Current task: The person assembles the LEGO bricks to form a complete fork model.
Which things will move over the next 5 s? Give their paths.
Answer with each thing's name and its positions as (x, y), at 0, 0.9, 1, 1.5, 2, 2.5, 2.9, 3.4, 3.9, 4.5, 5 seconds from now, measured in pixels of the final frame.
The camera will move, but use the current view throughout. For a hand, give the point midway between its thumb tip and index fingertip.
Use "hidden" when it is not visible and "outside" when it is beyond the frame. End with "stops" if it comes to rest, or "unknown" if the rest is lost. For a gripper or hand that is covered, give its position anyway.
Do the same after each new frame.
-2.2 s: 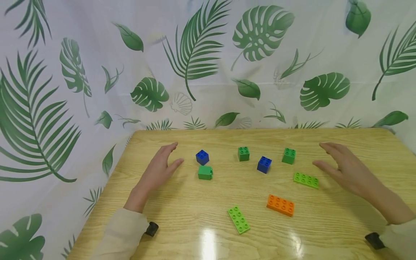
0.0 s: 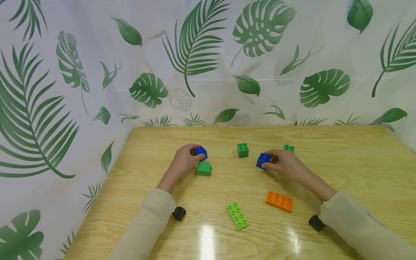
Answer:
blue 2x2 brick: (202, 153) (190, 161) (189, 163) (186, 175) (192, 184) (208, 188) (220, 190) (227, 190) stops
blue 2x2 brick: (263, 161) (265, 164) (265, 164) (266, 168) (266, 172) (264, 177) (262, 178) (255, 178) (242, 179) (232, 180) (230, 181)
left hand: (209, 148) (199, 156) (199, 158) (195, 169) (202, 178) (217, 182) (228, 183) (235, 183) stops
right hand: (265, 157) (266, 159) (266, 159) (267, 163) (268, 169) (265, 174) (263, 174) (257, 174) (245, 175) (236, 177) (234, 178)

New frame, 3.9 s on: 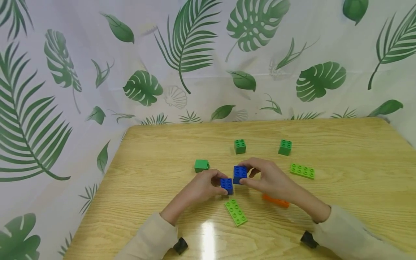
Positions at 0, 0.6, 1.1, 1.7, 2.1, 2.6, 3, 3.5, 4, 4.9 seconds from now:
blue 2x2 brick: (240, 175) (230, 176) (228, 178) stops
right hand: (243, 171) (233, 173) (232, 174) stops

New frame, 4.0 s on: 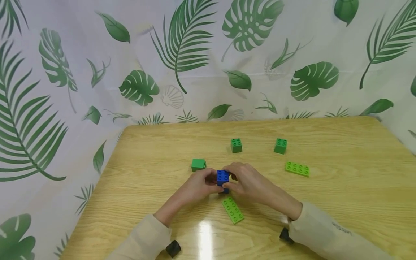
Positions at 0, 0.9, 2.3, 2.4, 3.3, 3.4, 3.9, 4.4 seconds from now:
blue 2x2 brick: (224, 188) (224, 188) (205, 188) (203, 188) (172, 174) (169, 172) stops
blue 2x2 brick: (223, 178) (223, 178) (204, 178) (202, 178) (168, 165) (165, 163) stops
left hand: (228, 178) (228, 176) (211, 177) (208, 177) (179, 167) (176, 165) (173, 160) (178, 155)
right hand: (227, 176) (228, 176) (284, 161) (288, 161) (311, 161) (311, 161) (305, 161) (301, 163)

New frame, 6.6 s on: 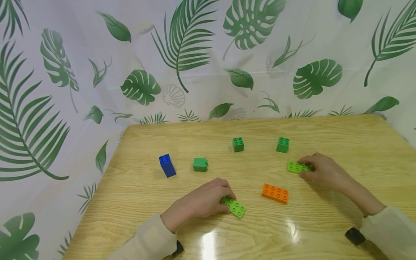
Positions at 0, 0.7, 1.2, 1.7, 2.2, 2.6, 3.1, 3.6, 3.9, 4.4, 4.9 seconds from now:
lime green 2x4 plate: (233, 207) (231, 206) (231, 205) (229, 206) (226, 208) (225, 208) (224, 208) (221, 201) (220, 196) (218, 192) (217, 192)
lime green 2x4 plate: (300, 168) (306, 179) (309, 195) (302, 211) (285, 219) (266, 217) (252, 211) (243, 201) (241, 197) (239, 193) (238, 193)
left hand: (237, 199) (235, 199) (235, 199) (233, 201) (230, 202) (228, 202) (228, 202) (226, 196) (225, 191) (223, 187) (222, 187)
right hand: (297, 166) (304, 177) (307, 193) (306, 208) (286, 215) (268, 213) (256, 208) (249, 199) (248, 193) (245, 190) (243, 189)

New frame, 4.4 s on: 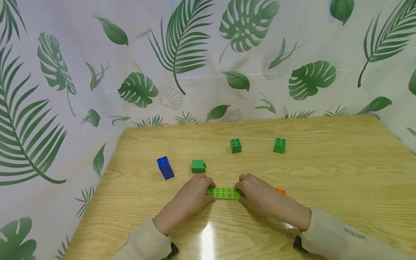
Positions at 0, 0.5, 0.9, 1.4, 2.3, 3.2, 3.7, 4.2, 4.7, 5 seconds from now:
right hand: (243, 191) (241, 190) (240, 190) (240, 189) (240, 189) (246, 179) (268, 163) (289, 153) (290, 147) (287, 144)

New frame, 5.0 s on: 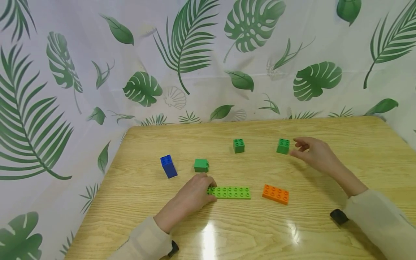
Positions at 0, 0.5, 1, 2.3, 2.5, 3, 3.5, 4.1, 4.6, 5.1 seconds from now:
green 2x2 brick: (283, 146) (284, 146) (283, 146) (274, 159) (268, 166) (257, 179) (251, 184) (248, 186) (247, 187) (247, 188)
right hand: (290, 144) (284, 142) (281, 142) (272, 156) (267, 161) (256, 173) (252, 178) (249, 180) (247, 182) (247, 183)

